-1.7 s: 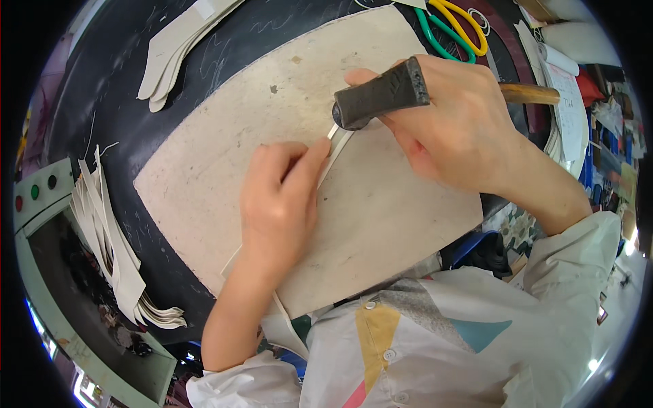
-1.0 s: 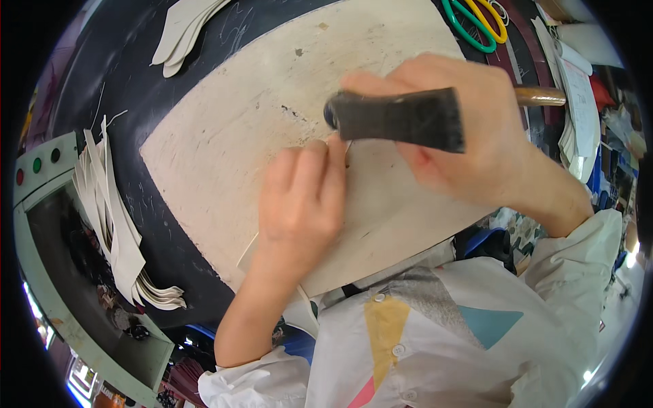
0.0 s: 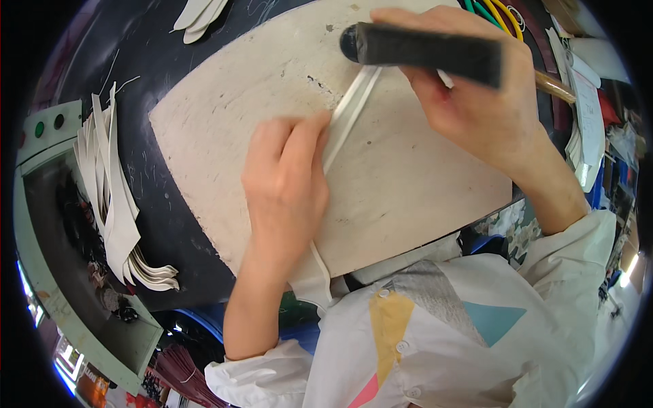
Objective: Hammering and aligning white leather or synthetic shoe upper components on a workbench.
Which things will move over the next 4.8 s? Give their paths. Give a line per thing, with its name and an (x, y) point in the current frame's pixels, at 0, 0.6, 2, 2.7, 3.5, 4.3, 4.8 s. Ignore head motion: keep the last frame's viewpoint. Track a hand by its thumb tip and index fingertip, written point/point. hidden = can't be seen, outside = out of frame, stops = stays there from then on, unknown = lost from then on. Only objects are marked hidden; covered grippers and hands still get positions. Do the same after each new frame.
hammer with black head and wooden handle: (428, 52) (384, 83) (323, 185) (280, 200) (349, 60) (391, 116) (547, 77)
white leather shoe upper piece: (336, 138) (325, 160) (301, 219) (310, 224) (185, 260) (118, 213) (118, 213)
white leather shoe upper piece: (194, 12) (194, 12) (194, 12) (194, 12) (194, 12) outside hidden
left hand: (314, 147)/(329, 123) (314, 143)/(320, 129) (268, 230)/(274, 205) (282, 255)/(270, 236) (146, 307)/(140, 290) outside unknown
right hand: (406, 64)/(368, 33) (393, 89)/(345, 67) (328, 168)/(263, 147) (294, 210)/(238, 190) (338, 84)/(297, 61) (389, 122)/(352, 82) (527, 79)/(535, 54)

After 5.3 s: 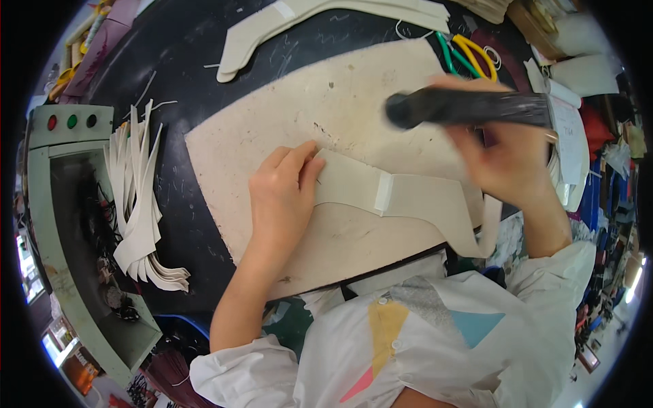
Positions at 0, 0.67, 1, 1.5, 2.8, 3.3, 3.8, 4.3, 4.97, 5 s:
hammer with black head and wooden handle: (471, 108) (355, 123) (357, 110) (350, 126) (334, 157) (320, 179) (317, 173) (314, 185) (311, 198) (311, 197)
white leather shoe upper piece: (398, 195) (374, 184) (376, 186) (369, 190) (331, 191) (324, 199) (327, 195) (324, 200) (320, 210) (320, 210)
left hand: (316, 160)/(311, 145) (312, 190)/(317, 161) (304, 196)/(316, 168) (300, 204)/(307, 184) (296, 199)/(287, 192) (295, 207)/(286, 197) (303, 209)/(288, 203) (311, 211)/(295, 207) (303, 213)/(293, 209) (305, 214)/(294, 211)
right hand: (451, 120)/(439, 85) (368, 144)/(334, 130) (367, 142)/(329, 127) (358, 155)/(318, 137) (347, 169)/(299, 160) (334, 173)/(284, 169) (326, 178)/(281, 174) (327, 185)/(274, 177) (309, 197)/(276, 179) (309, 196)/(276, 179)

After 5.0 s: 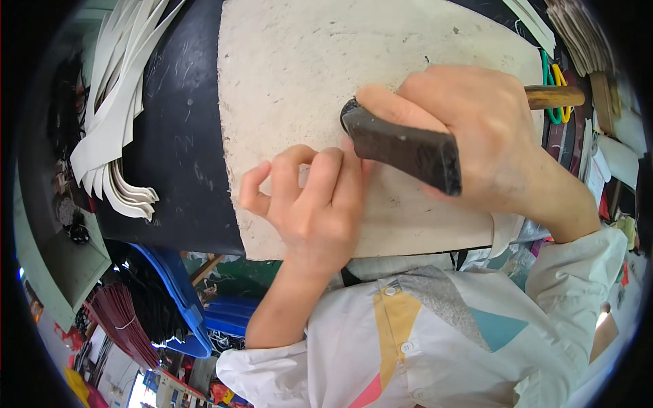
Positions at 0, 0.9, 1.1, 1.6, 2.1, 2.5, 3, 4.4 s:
hammer with black head and wooden handle: (405, 147) (546, 95) (566, 98) (517, 72) (510, 192) (490, 113) (498, 92) (480, 98)
white leather shoe upper piece: (375, 163) (473, 159) (485, 146) (430, 106) (419, 194) (410, 212) stops
left hand: (354, 162)/(347, 153) (395, 83)/(402, 81) (376, 54)/(382, 53) (410, 237)/(446, 206) (367, 153)/(369, 134) (415, 106)/(417, 85) (411, 112)/(410, 96) (405, 126)/(403, 108)
right hand: (394, 143)/(367, 98) (521, 94)/(509, 61) (536, 101)/(528, 70) (510, 95)/(508, 80) (501, 199)/(499, 161) (497, 126)/(483, 87) (498, 116)/(476, 76) (478, 113)/(452, 64)

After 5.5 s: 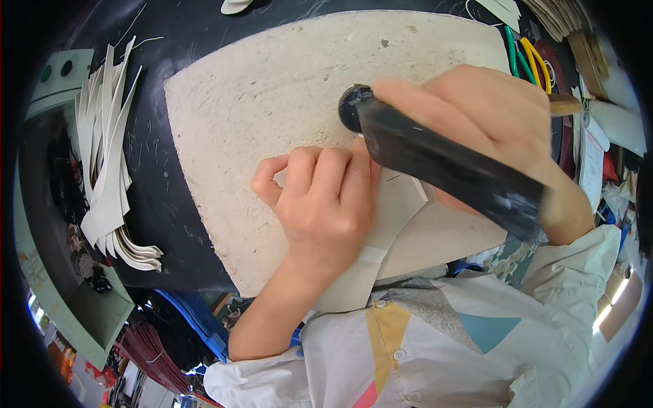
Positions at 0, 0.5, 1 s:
hammer with black head and wooden handle: (444, 161) (418, 147) (418, 150)
left hand: (367, 162)/(357, 155) (372, 160)/(357, 156) (374, 171)/(368, 165)
right hand: (411, 143)/(374, 95) (416, 143)/(380, 104) (415, 147)/(383, 106)

